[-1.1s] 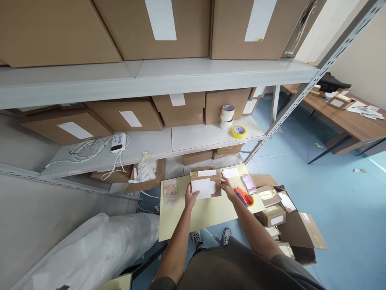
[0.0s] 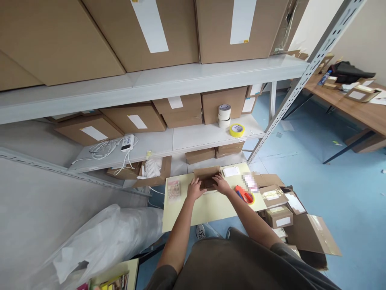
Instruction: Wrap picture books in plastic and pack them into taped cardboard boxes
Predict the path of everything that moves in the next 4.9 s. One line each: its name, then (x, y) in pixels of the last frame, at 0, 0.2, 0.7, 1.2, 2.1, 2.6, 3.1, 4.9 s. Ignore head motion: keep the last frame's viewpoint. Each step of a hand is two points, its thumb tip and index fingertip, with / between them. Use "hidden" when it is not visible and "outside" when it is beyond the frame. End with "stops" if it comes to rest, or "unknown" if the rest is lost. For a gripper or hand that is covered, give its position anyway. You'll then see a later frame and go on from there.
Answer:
small cardboard box: (208, 180) (208, 184) (207, 182) (209, 184) (215, 184) (215, 184) (215, 184) (211, 179)
plastic-wrapped pink picture book: (174, 189) (174, 189) (174, 189) (174, 189) (175, 187) (170, 191) (182, 180) (202, 181)
left hand: (206, 190)/(203, 182) (206, 198)/(196, 181) (207, 193)/(200, 186) (207, 195)/(202, 191) unknown
right hand: (213, 185)/(211, 177) (218, 194)/(217, 178) (215, 193)/(215, 171) (217, 193)/(217, 174) (177, 196)/(179, 188) (174, 192)/(175, 188) (190, 181)/(189, 177) (230, 182)/(233, 178)

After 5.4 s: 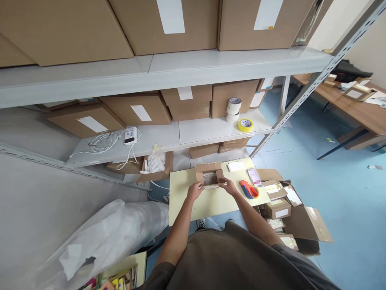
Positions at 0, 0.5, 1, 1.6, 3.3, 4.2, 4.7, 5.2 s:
small cardboard box: (209, 176) (211, 176) (210, 178) (217, 183) hidden (220, 186) stops
orange and blue tape dispenser: (249, 189) (249, 189) (249, 189) (246, 185) (226, 182) stops
left hand: (204, 186)/(204, 183) (202, 178)/(197, 164) (201, 176)/(197, 171) (208, 180)/(204, 176) unknown
right hand: (219, 183)/(219, 178) (222, 180)/(228, 174) (222, 179)/(226, 174) (247, 182)/(248, 174) (226, 185)/(225, 181) (234, 185)/(236, 185) (231, 185)/(233, 184) (230, 185)/(233, 183)

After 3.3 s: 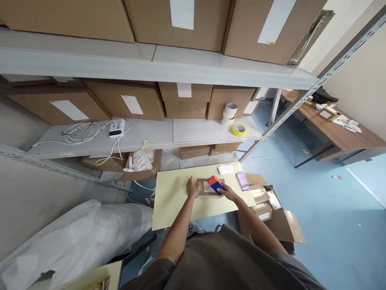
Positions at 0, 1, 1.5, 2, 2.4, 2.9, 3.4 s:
small cardboard box: hidden (210, 189) (210, 189) (212, 189) (218, 188) (222, 187) (203, 190)
orange and blue tape dispenser: (216, 185) (219, 184) (217, 185) (216, 186) (215, 186) (242, 186) (213, 185)
right hand: (217, 188)/(215, 184) (225, 188)/(227, 188) (222, 188)/(224, 187) (221, 188)/(223, 186) (221, 186)/(226, 186) (246, 186)/(251, 185) (213, 187)/(220, 188)

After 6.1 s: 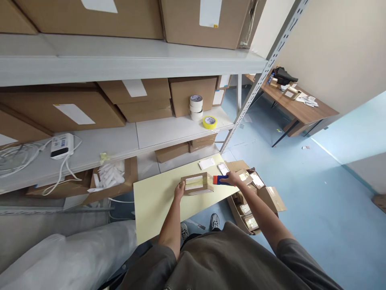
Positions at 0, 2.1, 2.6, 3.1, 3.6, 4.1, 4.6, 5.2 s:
small cardboard box: (197, 184) (185, 186) (185, 182) (182, 180) stops
left hand: (184, 182)/(184, 182) (177, 179)/(175, 180) (175, 179)/(170, 175) (181, 192)/(176, 186) (184, 177)/(183, 169) (200, 164)/(200, 163) (202, 165)/(199, 164) (205, 166)/(203, 162)
right hand: (217, 182)/(224, 180) (195, 184)/(195, 179) (197, 176)/(194, 173) (192, 194)/(191, 184) (201, 178)/(200, 168) (211, 168)/(210, 161) (207, 172)/(205, 166) (212, 159)/(213, 161)

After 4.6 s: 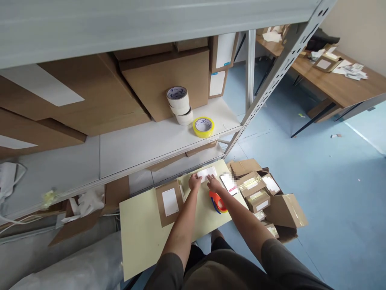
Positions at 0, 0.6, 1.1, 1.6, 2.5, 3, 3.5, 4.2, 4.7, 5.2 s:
white adhesive label: (206, 174) (205, 178) (213, 177) (215, 178) (148, 214) (158, 209) (173, 225) (185, 205) (191, 203) (157, 195)
left hand: (201, 177)/(198, 175) (203, 183)/(201, 178) (207, 181)/(205, 180) (210, 180)/(208, 173) (157, 224)/(159, 217) (165, 219)/(168, 211) (175, 226)/(176, 218) (176, 215)/(179, 208) (186, 205)/(187, 203) (144, 202)/(151, 201)
right hand: (207, 185)/(205, 176) (211, 175)/(213, 175) (222, 174)/(225, 176) (224, 176)/(224, 175) (171, 219)/(172, 214) (173, 229)/(177, 226) (173, 229)/(177, 227) (184, 219)/(186, 217) (191, 206)/(195, 205) (205, 197)/(211, 201)

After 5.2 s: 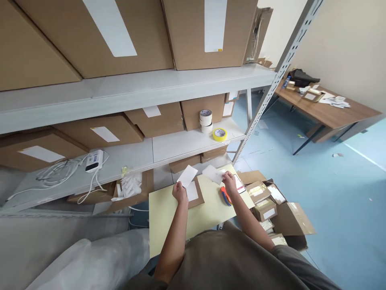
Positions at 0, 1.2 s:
white adhesive label: (188, 176) (116, 219)
left hand: (179, 179)/(182, 181) (115, 226)/(124, 222)
right hand: (222, 175)/(226, 179) (138, 196)/(143, 196)

